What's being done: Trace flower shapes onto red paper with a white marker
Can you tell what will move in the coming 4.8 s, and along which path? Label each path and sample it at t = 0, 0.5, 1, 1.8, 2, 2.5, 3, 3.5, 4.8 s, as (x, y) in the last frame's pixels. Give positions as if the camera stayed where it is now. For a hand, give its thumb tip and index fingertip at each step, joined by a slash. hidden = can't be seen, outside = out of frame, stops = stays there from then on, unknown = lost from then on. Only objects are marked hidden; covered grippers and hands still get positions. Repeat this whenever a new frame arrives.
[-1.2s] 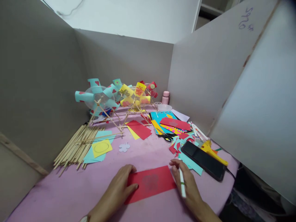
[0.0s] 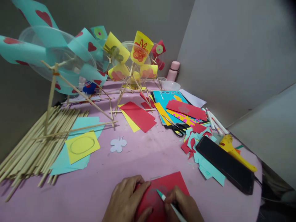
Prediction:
white marker with teal tip: (175, 211) (176, 212) (178, 213) (177, 213) (177, 213) (179, 211) (183, 213) (186, 215) (192, 218)
left hand: (151, 205)/(151, 184) (151, 207)/(151, 185) (151, 206)/(151, 184) (151, 204)/(151, 184) (151, 204)/(152, 183) (151, 206)/(151, 184) (151, 203)/(152, 183) (152, 205)/(152, 183) (140, 196)/(150, 185)
right hand: (167, 204)/(167, 210) (168, 204)/(167, 210) (169, 201)/(169, 208) (168, 205)/(167, 209) (168, 206)/(166, 209) (171, 204)/(169, 209) (174, 205)/(173, 211) (176, 204)/(176, 212) (179, 209)/(184, 219)

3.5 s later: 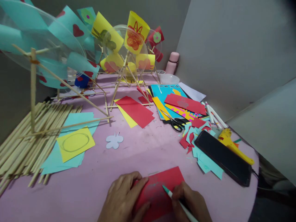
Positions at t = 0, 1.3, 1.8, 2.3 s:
red paper with traced flower: (159, 194) (159, 194) (157, 193) (153, 185)
white marker with teal tip: (184, 209) (190, 213) (214, 202) (199, 182)
left hand: (149, 201)/(149, 179) (138, 192)/(148, 181) (150, 207)/(141, 177) (131, 184)/(131, 180)
right hand: (173, 199)/(174, 206) (177, 204)/(182, 214) (194, 175)/(191, 173) (183, 172)/(182, 161)

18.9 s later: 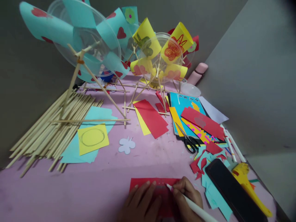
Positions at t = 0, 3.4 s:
white marker with pink tip: (194, 207) (123, 157)
left hand: (157, 212)/(159, 198) (136, 164)/(130, 163)
right hand: (172, 188)/(176, 197) (197, 188)/(192, 176)

